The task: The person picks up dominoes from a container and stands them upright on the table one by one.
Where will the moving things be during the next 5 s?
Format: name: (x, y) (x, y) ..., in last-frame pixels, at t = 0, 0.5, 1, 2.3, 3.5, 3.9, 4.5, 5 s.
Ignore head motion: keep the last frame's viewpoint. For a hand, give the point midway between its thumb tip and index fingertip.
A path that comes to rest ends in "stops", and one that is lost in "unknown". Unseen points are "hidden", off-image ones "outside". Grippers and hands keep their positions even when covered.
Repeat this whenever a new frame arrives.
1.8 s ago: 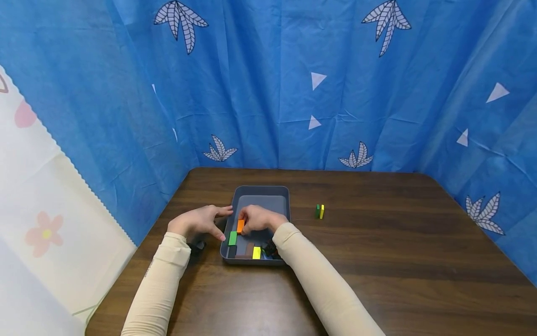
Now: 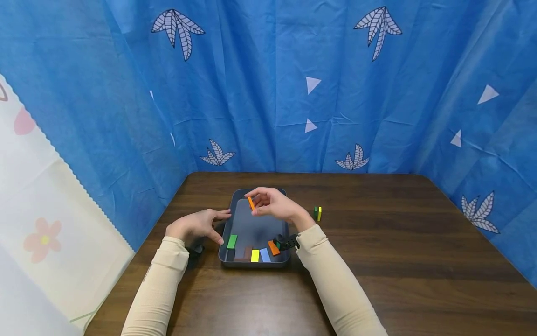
orange domino: (251, 203) (276, 195) (296, 191) (328, 197) (327, 211) stops
right hand: (247, 206) (272, 196) (292, 192) (327, 198) (326, 214) stops

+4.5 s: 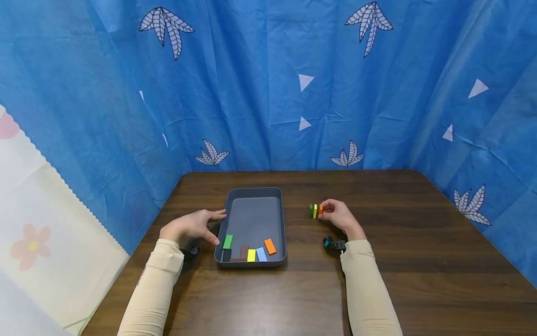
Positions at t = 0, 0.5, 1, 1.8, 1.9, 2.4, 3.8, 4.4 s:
right hand: (320, 214) (323, 212) (311, 189) (245, 196) (239, 199) (229, 222) (226, 245) (226, 242)

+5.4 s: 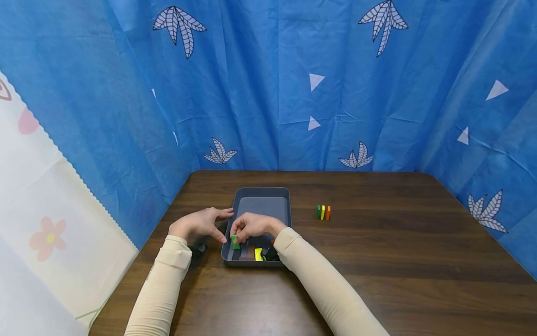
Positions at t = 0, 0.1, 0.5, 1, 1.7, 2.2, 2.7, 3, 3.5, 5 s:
green domino: (235, 243) (235, 243) (236, 240) (242, 218) (261, 211) (295, 194) (321, 184) (337, 187) (344, 201) (340, 214)
right hand: (231, 244) (232, 245) (234, 241) (240, 220) (259, 213) (292, 195) (317, 185) (332, 187) (340, 199) (335, 219)

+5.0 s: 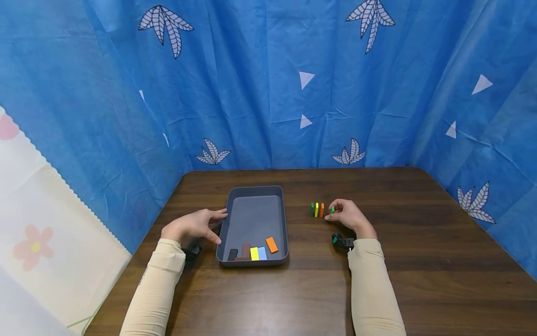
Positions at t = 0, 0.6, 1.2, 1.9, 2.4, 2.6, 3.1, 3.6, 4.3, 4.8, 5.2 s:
right hand: (328, 216) (325, 216) (324, 215) (337, 206) (297, 200) (273, 207) (243, 229) (242, 242) (243, 250) stops

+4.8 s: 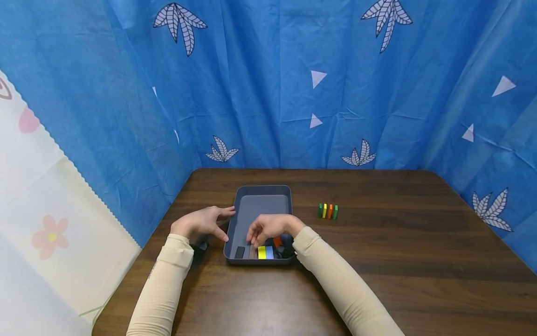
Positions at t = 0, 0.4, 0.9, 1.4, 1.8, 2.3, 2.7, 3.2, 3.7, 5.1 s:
brown domino: (253, 251) (253, 251) (251, 251) (252, 249) (254, 232) (268, 219) (281, 213) (302, 203) (321, 198) (343, 205)
right hand: (251, 247) (252, 249) (251, 250) (251, 247) (254, 230) (267, 216) (281, 209) (304, 198) (323, 194) (345, 201)

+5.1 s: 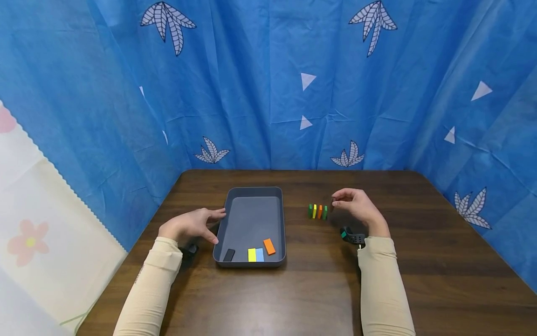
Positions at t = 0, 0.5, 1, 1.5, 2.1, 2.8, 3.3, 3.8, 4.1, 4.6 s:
right hand: (335, 201) (334, 207) (332, 210) (331, 211) (333, 210) (331, 196) (296, 195) (255, 203) (239, 212) (228, 226)

